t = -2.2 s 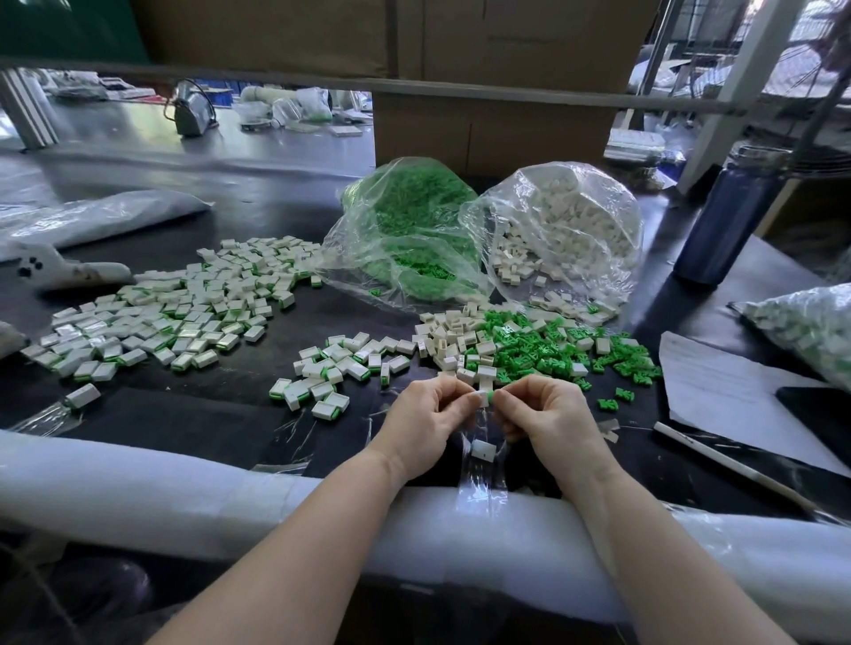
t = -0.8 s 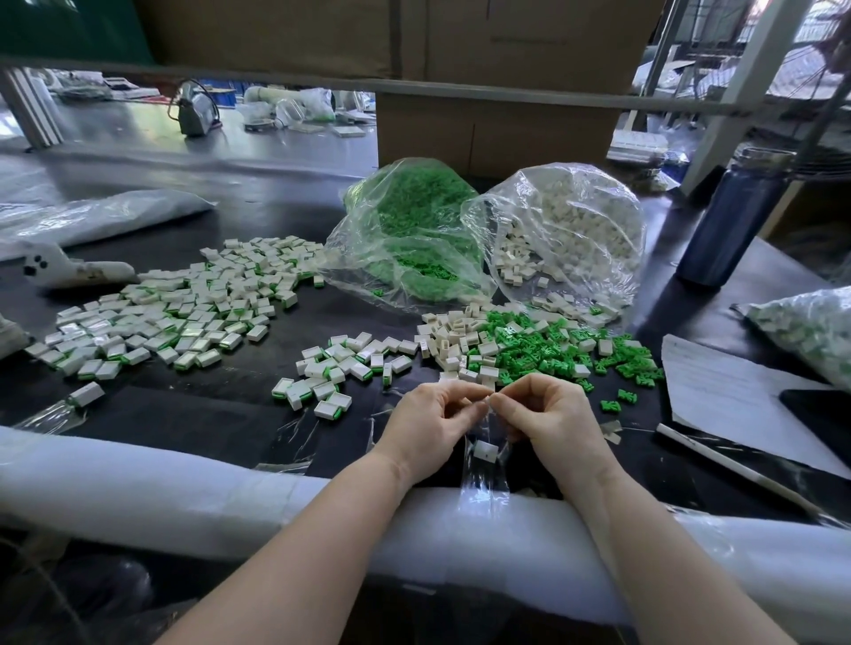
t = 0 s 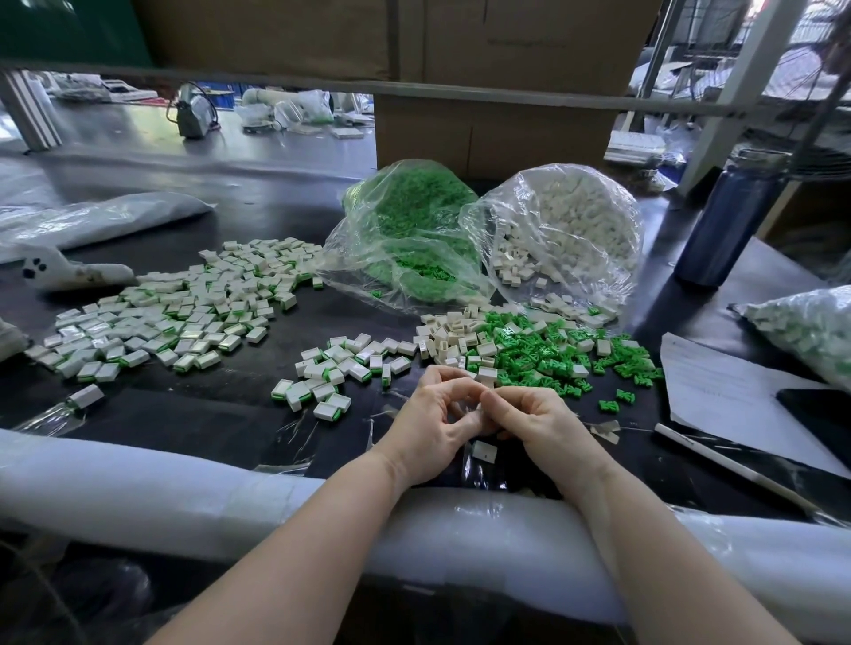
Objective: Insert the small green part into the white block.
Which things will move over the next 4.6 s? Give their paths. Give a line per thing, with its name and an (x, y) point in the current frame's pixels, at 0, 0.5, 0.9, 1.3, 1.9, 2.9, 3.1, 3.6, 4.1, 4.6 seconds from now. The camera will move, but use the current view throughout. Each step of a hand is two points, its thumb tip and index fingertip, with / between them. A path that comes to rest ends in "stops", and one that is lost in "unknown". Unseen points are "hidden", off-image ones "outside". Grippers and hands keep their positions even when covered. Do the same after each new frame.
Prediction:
white block: hidden hidden hidden hidden (477, 403) hidden hidden (395, 378) stops
white block: hidden hidden hidden hidden hidden (447, 386) (449, 393) (454, 406) (461, 399) (460, 399)
small green part: hidden hidden hidden hidden hidden (516, 398) (516, 398) (514, 405) (491, 440) (492, 440)
left hand: (490, 411)/(498, 402) (487, 420)/(499, 410) (486, 417)/(500, 409) (489, 421)/(499, 413) (489, 407)/(489, 402) (432, 388)/(435, 346) (441, 392)/(451, 359) (458, 390)/(455, 382) (469, 403)/(477, 389) (468, 397)/(468, 390)
right hand: (477, 393)/(464, 414) (476, 402)/(465, 421) (479, 401)/(460, 416) (480, 403)/(468, 420) (482, 403)/(486, 402) (525, 389)/(520, 369) (516, 390)/(512, 367) (503, 400)/(504, 389) (509, 393)/(502, 393) (483, 432)/(470, 426)

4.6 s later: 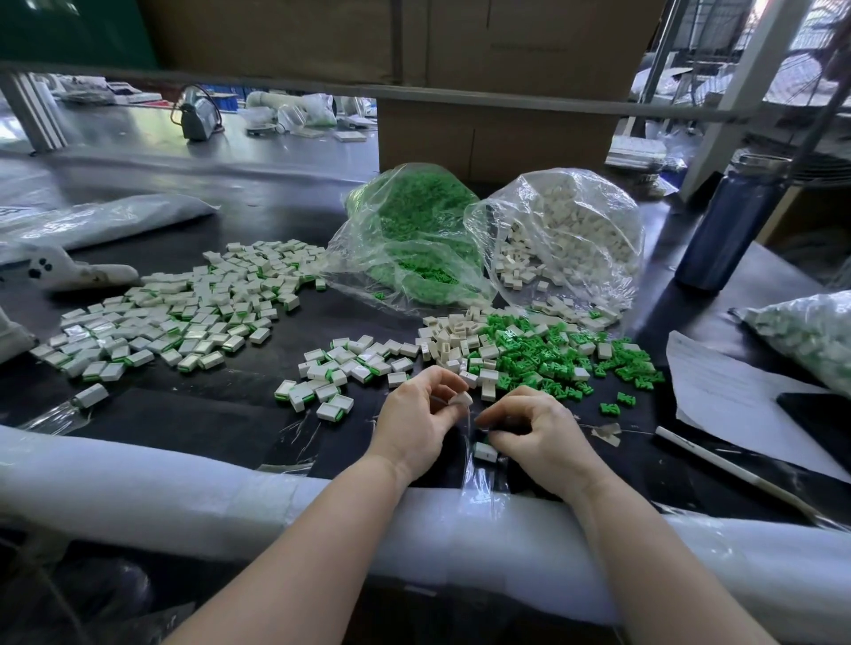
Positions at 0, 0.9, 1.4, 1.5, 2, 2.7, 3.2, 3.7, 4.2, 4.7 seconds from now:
white block: (461, 400) (462, 399) (467, 400) (467, 401) (471, 401) (475, 405) (479, 405) (477, 404) (477, 414) (480, 421)
small green part: (493, 441) (494, 440) (501, 403) (503, 401) (487, 402) (489, 404) (491, 406) (488, 404) (485, 415) (485, 421)
left hand: (470, 399)/(470, 392) (470, 397)/(470, 392) (477, 398)/(489, 384) (477, 401)/(483, 393) (479, 401)/(483, 389) (480, 406)/(481, 400) (484, 406)/(483, 402) (480, 403)/(483, 397) (481, 412)/(485, 407) (483, 419)/(488, 417)
right hand: (484, 433)/(471, 427) (502, 439)/(480, 432) (504, 405)/(501, 400) (502, 403)/(499, 393) (490, 404)/(487, 398) (490, 406)/(487, 405) (490, 406)/(493, 403) (488, 404)/(488, 400) (485, 410)/(488, 429) (483, 417)/(487, 436)

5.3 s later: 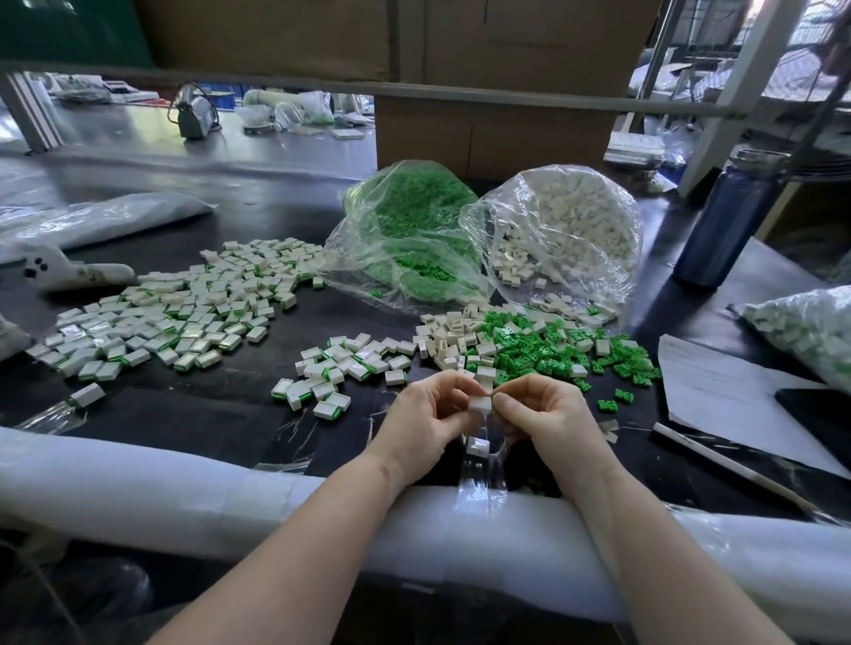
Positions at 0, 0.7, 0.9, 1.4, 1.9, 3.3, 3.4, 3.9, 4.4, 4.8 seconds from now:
small green part: (483, 418) (484, 417) (485, 412) (487, 399) (485, 413) hidden hidden hidden hidden hidden
left hand: (488, 411)/(488, 398) (482, 409)/(484, 419) (482, 401)/(487, 404) (481, 401)/(485, 397) (482, 415)/(485, 425) (488, 419)/(497, 412) stops
right hand: (489, 398)/(489, 400) (482, 412)/(484, 425) (485, 402)/(486, 408) (485, 403)/(487, 404) (482, 415)/(485, 424) (473, 399)/(465, 428) stops

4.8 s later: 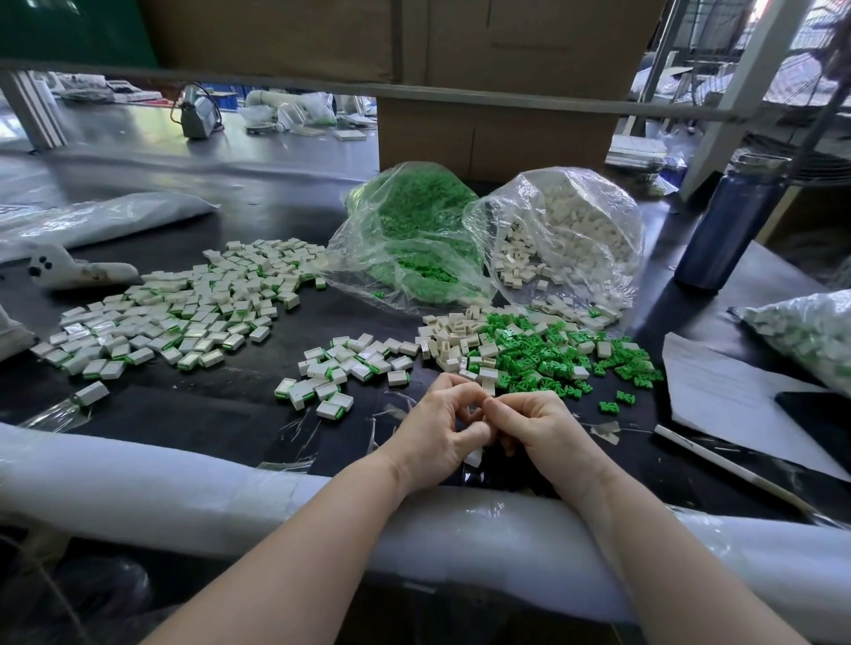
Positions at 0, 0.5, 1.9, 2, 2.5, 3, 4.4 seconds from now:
white block: hidden hidden (400, 362) (401, 363) (408, 379) stops
white block: hidden hidden (449, 379) (449, 379) (463, 390) (466, 412) (480, 409)
small green part: hidden hidden hidden hidden (504, 395) hidden (487, 409)
left hand: (489, 424)/(498, 418) (490, 426)/(498, 421) (428, 384)/(426, 357) (432, 388)/(418, 359) (464, 394)/(466, 366) (468, 402)/(471, 380) (480, 404)/(487, 403)
right hand: (477, 400)/(469, 428) (478, 401)/(469, 428) (519, 391)/(514, 362) (516, 392)/(510, 353) (502, 392)/(491, 372) (508, 395)/(499, 387) (486, 410)/(485, 409)

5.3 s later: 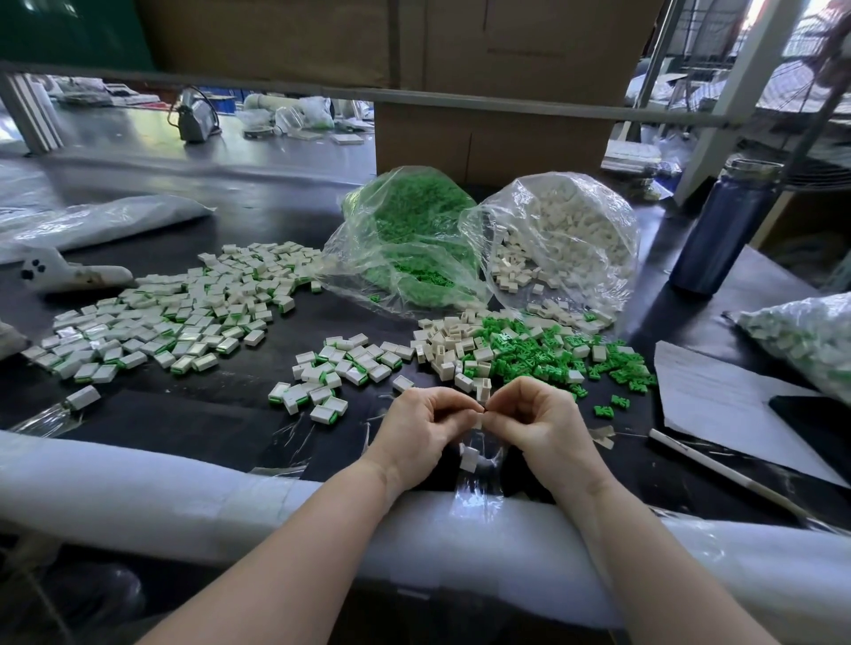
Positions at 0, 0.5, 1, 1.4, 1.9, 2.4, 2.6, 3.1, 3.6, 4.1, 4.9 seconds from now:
white block: (477, 416) (475, 404) (476, 421) (479, 412) (473, 413) hidden hidden hidden (476, 407) (466, 401) (422, 391)
left hand: (480, 411)/(487, 408) (478, 401)/(479, 407) (478, 417)/(479, 424) (482, 410)/(483, 412) (478, 411)/(489, 409) (480, 424)/(496, 412) (480, 424)/(498, 414) (482, 423)/(497, 414) (484, 410)/(491, 405) (469, 400)/(473, 397) (434, 392)/(412, 358)
right hand: (474, 421)/(484, 414) (485, 407)/(485, 405) (480, 418)/(484, 425) (479, 412)/(484, 420) (479, 404)/(480, 400) (472, 408)/(462, 424) (473, 409)/(464, 426) (475, 409)/(467, 430) (484, 390)/(467, 402) (489, 394)/(488, 399) (539, 400)/(525, 394)

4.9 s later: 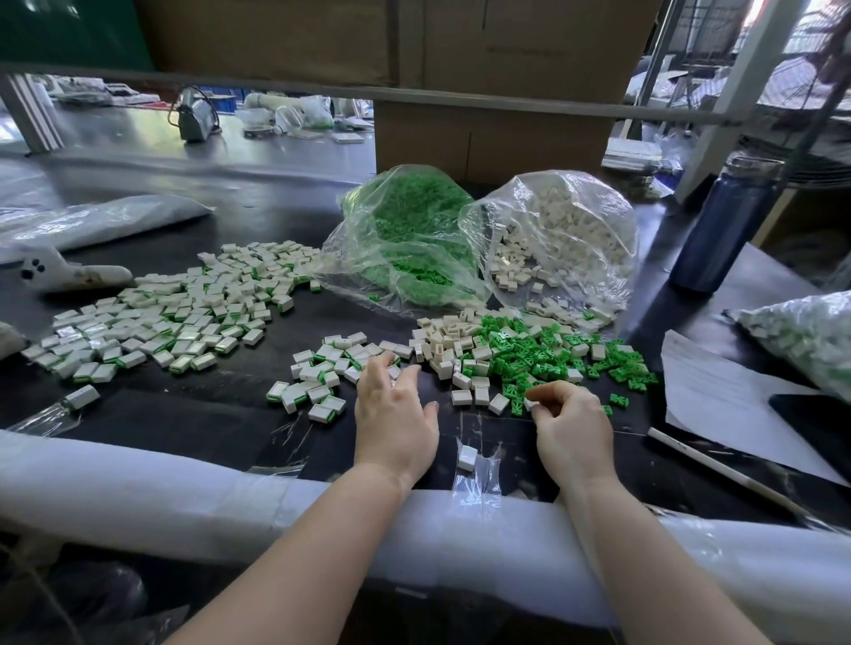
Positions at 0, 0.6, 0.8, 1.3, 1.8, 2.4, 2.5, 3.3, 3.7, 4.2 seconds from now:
white block: (420, 390) (389, 383) stops
white block: (461, 396) (463, 390) (465, 387) (469, 385) (472, 392) (469, 380) (468, 382) (481, 388) (478, 391) (482, 405)
small green part: hidden hidden hidden hidden hidden (517, 381) (517, 385) (490, 393) (487, 398) hidden
left hand: (432, 391)/(411, 357) (462, 376)/(455, 376) (464, 382)/(458, 374) (471, 391)/(462, 394) (476, 401)/(469, 402) (476, 388)/(478, 382) (473, 388)/(481, 377) (486, 401)/(483, 393) (481, 401)/(485, 393) (483, 408)/(492, 402)
right hand: (538, 399)/(524, 393) (510, 392)/(513, 383) (510, 390)/(514, 387) (517, 385)/(519, 385) (524, 377)/(525, 386) (517, 386)/(503, 360) (516, 386)/(499, 367) (491, 394)/(494, 388) (487, 400)/(488, 395) (484, 415)/(489, 403)

